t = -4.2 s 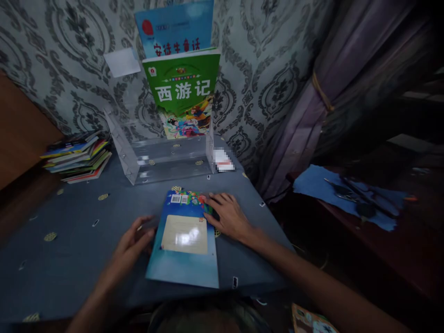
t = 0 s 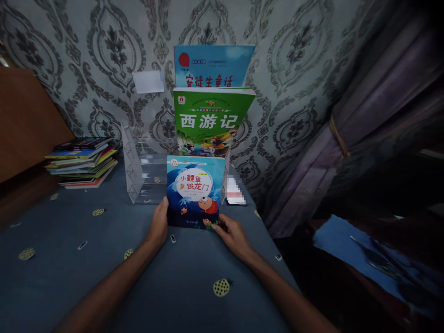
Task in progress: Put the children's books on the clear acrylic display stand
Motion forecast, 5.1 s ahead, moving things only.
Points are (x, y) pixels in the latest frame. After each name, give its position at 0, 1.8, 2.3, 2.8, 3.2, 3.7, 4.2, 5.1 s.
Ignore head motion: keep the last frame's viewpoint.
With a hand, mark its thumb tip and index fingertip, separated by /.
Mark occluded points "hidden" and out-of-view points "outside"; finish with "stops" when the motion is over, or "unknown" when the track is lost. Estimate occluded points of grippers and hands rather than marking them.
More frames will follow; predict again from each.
blue picture book with carp cover: (195, 192) (205, 115) (206, 90) (203, 102) (201, 104) (206, 124) (200, 129) (203, 130)
left hand: (168, 195)/(177, 196) (174, 116)/(183, 127) (177, 92)/(178, 114) (179, 103)/(176, 123) (177, 105)/(176, 123) (181, 112)/(177, 128) (177, 128)/(176, 132) (179, 134)/(177, 136)

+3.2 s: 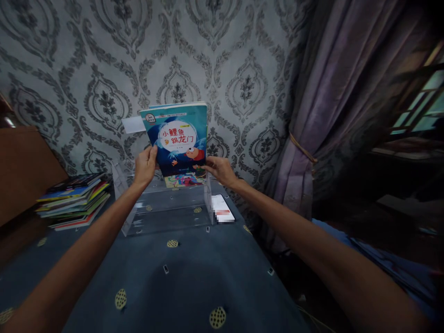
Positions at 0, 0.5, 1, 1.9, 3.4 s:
blue picture book with carp cover: (177, 141) (184, 155) (181, 159) (183, 159) (186, 159)
left hand: (156, 145)/(158, 157) (161, 149)/(159, 161) (160, 161)/(161, 163) (163, 165)/(162, 167) (160, 160)/(163, 167)
right hand: (200, 167)/(205, 168) (203, 169)/(206, 170) (206, 165)/(201, 157) (206, 168)/(202, 157) (205, 149)/(202, 144)

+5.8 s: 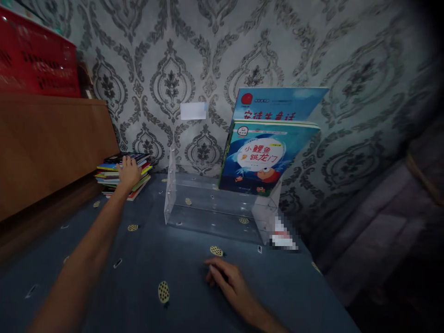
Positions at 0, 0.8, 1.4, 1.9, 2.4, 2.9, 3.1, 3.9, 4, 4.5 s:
dark military sports book: (125, 159) (125, 161) (126, 161) (124, 162) (122, 164) (121, 169) (120, 172) (120, 185) (121, 187) (125, 198)
left hand: (141, 168)/(136, 161) (141, 167)/(133, 166) (127, 169)/(129, 170) (133, 170)/(132, 165) (131, 175)/(130, 165) (132, 184)/(131, 171) (133, 188)/(132, 175) (133, 204)/(133, 192) (132, 206)/(132, 194) (133, 217)/(135, 203)

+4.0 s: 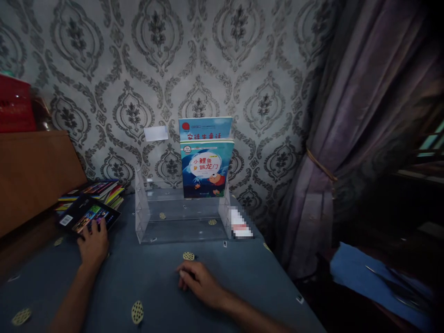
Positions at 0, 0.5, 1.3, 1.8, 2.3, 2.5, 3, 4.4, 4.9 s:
dark military sports book: (87, 216) (92, 226) (102, 268) (106, 276) (129, 317) (147, 323) (194, 314) (209, 309) (206, 303)
left hand: (102, 232)/(101, 220) (102, 244)/(105, 229) (109, 285)/(113, 271) (100, 256)/(97, 249) (130, 279)/(132, 261) (149, 284)/(151, 265) (180, 271)/(185, 255) (192, 268)/(201, 252) (197, 273)/(202, 256)
right hand: (177, 273)/(174, 278) (176, 271)/(173, 277) (176, 273)/(172, 278) (177, 272)/(171, 276) (180, 270)/(172, 270) (182, 271)/(174, 269) (196, 273)/(187, 267) (202, 273)/(198, 252) (205, 278)/(202, 255)

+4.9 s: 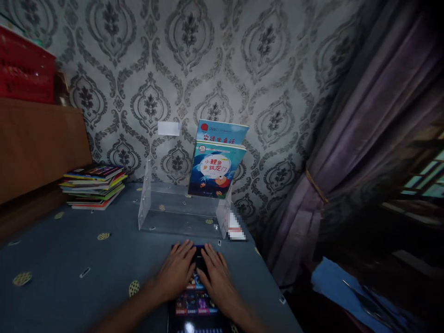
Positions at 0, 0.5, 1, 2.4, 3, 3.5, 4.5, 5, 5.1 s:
dark military sports book: (196, 291) (194, 294) (194, 293) (171, 280) (175, 280) (173, 276) stops
left hand: (191, 263)/(197, 249) (189, 261)/(195, 252) (186, 262)/(193, 252) (197, 264)/(201, 256) (196, 269)/(205, 261) (193, 262)/(199, 251) (189, 254)/(194, 246) (189, 288)/(197, 280) (189, 295)/(198, 283)
right hand: (198, 269)/(197, 249) (198, 273)/(196, 252) (199, 274)/(198, 253) (212, 258)/(206, 249) (213, 260)/(205, 256) (201, 276)/(195, 266) (195, 318)/(189, 299) (195, 326)/(192, 310) (196, 326)/(192, 310)

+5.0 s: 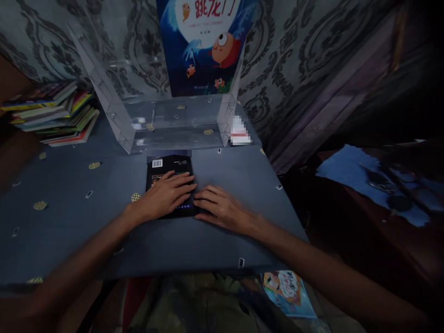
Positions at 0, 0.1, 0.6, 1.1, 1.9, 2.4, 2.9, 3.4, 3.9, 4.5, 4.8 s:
dark military sports book: (171, 186) (171, 185) (170, 186) (170, 185) (172, 188) (176, 188) (179, 153) (178, 156) (202, 187) (200, 191) (200, 192)
left hand: (188, 193)/(197, 185) (188, 198)/(197, 188) (186, 217)/(194, 197) (170, 227)/(170, 194) (138, 190)/(162, 181) (149, 190)/(178, 195) (152, 151)/(157, 155) (151, 143)/(163, 150) (177, 176)/(169, 185) (170, 176)/(176, 167) (171, 177)/(177, 167)
right hand: (194, 216)/(192, 206) (195, 216)/(192, 206) (194, 216)/(191, 207) (188, 224)/(180, 214) (185, 201)/(182, 183) (182, 189)/(180, 174) (223, 146)/(192, 165) (205, 163)/(202, 174) (209, 159)/(207, 157) (172, 181)/(166, 164) (169, 183)/(166, 163)

